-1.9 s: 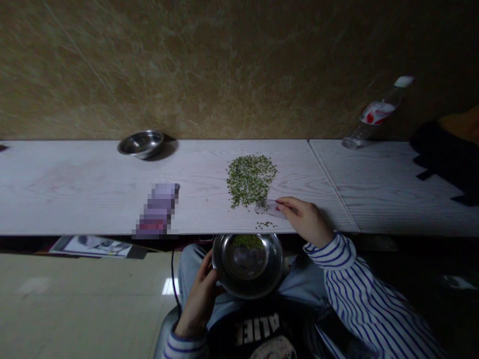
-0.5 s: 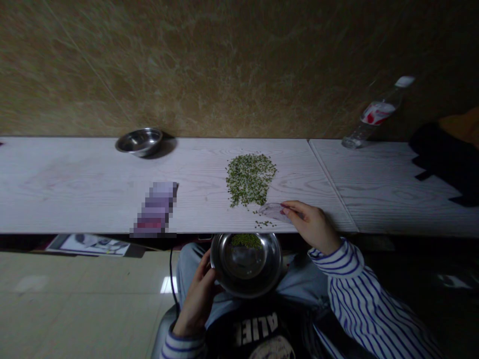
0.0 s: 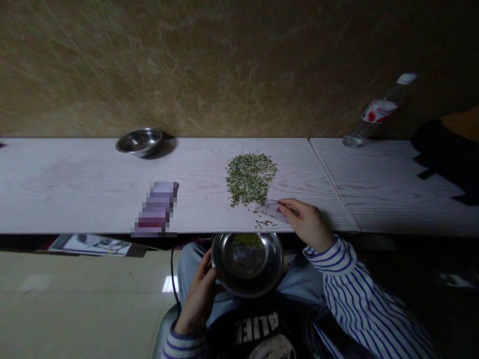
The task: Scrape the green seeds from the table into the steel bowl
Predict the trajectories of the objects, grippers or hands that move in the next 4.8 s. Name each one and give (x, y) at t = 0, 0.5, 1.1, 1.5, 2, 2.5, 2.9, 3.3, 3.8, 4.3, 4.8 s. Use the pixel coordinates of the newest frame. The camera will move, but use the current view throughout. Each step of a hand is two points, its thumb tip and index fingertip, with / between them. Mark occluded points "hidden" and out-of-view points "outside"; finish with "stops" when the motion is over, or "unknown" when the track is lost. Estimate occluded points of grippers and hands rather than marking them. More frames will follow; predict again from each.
clear plastic scraper: (271, 209) (265, 209) (270, 212) (275, 215) (273, 216) (268, 213) (266, 208) (264, 209) (271, 215) (263, 216) (248, 220)
left hand: (222, 264)/(216, 246) (220, 263)/(215, 247) (218, 267)/(214, 246) (221, 263)/(216, 246) (224, 265)/(218, 246) (224, 264)/(219, 245) (221, 264)/(216, 245) (220, 264)/(215, 245) (222, 265)/(217, 245) (225, 263)/(220, 244) (212, 267)/(208, 246)
right hand: (282, 207)/(275, 203) (275, 206)/(267, 202) (281, 209)/(275, 204) (288, 212)/(281, 209) (287, 215)/(280, 211) (279, 213)/(273, 208) (276, 207)/(271, 202) (274, 207)/(268, 203) (280, 212)/(275, 208) (274, 217)/(268, 212) (257, 217)/(250, 213)

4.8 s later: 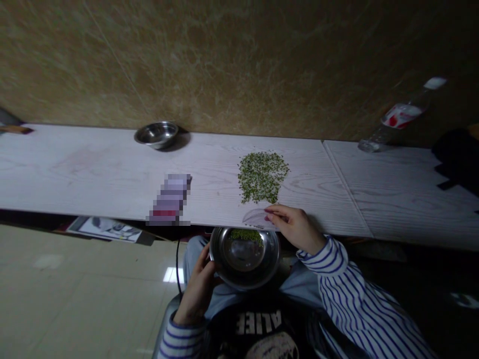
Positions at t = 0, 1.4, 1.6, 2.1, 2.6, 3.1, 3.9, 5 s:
large steel bowl: (245, 254) (261, 259) (261, 260) (254, 257) (257, 256) (259, 258) (260, 258) (264, 258)
clear plastic scraper: (257, 217) (300, 206) (293, 196) (237, 204) (257, 195) (279, 193) (268, 186) (298, 178)
left hand: (221, 259)/(216, 240) (234, 257)/(231, 245) (236, 256)/(232, 243) (230, 251)/(226, 242) (232, 250)/(229, 242) (234, 251)/(230, 242) (236, 249)/(230, 242) (240, 250)/(235, 241)
right hand: (267, 215)/(260, 211) (309, 206)/(305, 202) (299, 196)/(296, 191) (245, 205)/(243, 203) (262, 193)/(265, 193) (283, 192)/(281, 193) (272, 182)/(268, 183) (308, 179)/(305, 177)

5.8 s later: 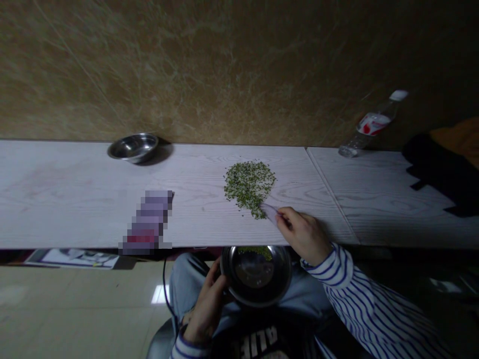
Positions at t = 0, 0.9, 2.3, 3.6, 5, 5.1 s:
large steel bowl: (256, 272) (252, 272) (250, 272) (246, 271) stops
clear plastic scraper: (272, 213) (279, 226) (279, 231) (272, 226) (268, 222) (265, 224)
left hand: (230, 270)/(227, 256) (227, 270)/(222, 255) (223, 274)/(217, 258) (219, 274)/(214, 257) stops
right hand: (280, 216)/(276, 215) (291, 230)/(287, 230) (291, 235)/(286, 235) (285, 228)/(279, 229) (279, 224)/(275, 225) (277, 225)/(273, 225)

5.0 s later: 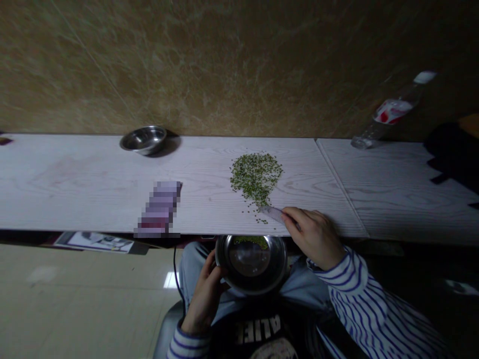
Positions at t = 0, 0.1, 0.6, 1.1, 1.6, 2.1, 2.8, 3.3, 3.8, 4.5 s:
large steel bowl: (251, 260) (250, 260) (248, 260) (247, 258) (249, 259) (250, 259) (249, 259) (248, 259) (247, 258) (240, 255)
clear plastic scraper: (273, 213) (270, 215) (265, 212) (262, 210) (272, 216) (273, 223) (271, 220) (273, 218) (266, 215) (260, 205)
left hand: (225, 259)/(221, 245) (224, 258)/(221, 245) (223, 261)/(219, 246) (222, 261)/(219, 246) (224, 260)/(220, 246) (225, 261)/(222, 246) (223, 264)/(220, 247) (222, 261)/(220, 246) (222, 262)/(218, 246) (215, 259)/(212, 243)
right hand: (285, 215)/(280, 216) (282, 216)/(278, 216) (276, 213)/(272, 214) (272, 212)/(269, 213) (283, 216)/(279, 218) (286, 225)/(282, 225) (284, 222)/(281, 223) (285, 220)/(281, 219) (278, 216)/(274, 216) (270, 207)/(267, 209)

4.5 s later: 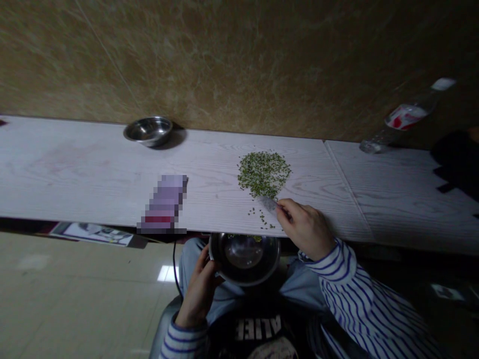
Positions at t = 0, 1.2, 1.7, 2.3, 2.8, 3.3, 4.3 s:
large steel bowl: (245, 254) (248, 256) (248, 257) (255, 258) (259, 258) (246, 254) (248, 261)
clear plastic scraper: (269, 205) (275, 215) (274, 217) (287, 216) (271, 223) (267, 215) (254, 227)
left hand: (220, 257)/(216, 241) (223, 260)/(219, 242) (224, 258)/(220, 242) (229, 260)/(224, 242) (237, 262)/(230, 243) (222, 259)/(217, 240) (222, 266)/(219, 247)
right hand: (280, 208)/(276, 209) (287, 217)/(282, 218) (287, 219)/(283, 219) (298, 219)/(292, 219) (283, 230)/(279, 229) (277, 217)/(273, 214) (266, 224)/(258, 221)

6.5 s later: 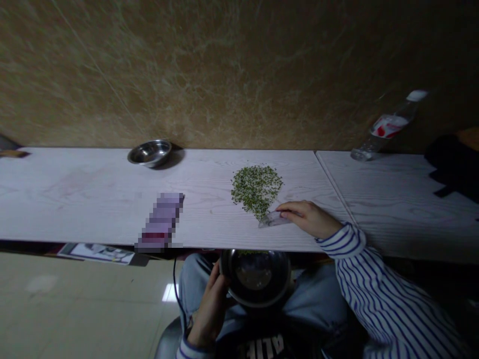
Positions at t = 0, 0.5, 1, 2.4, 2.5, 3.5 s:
clear plastic scraper: (274, 218) (263, 203) (265, 193) (251, 201) (245, 201) (221, 205)
right hand: (283, 213)/(273, 211) (271, 197)/(261, 195) (276, 191)/(267, 188) (261, 201)/(253, 198) (257, 199)/(250, 197) (230, 199)/(225, 199)

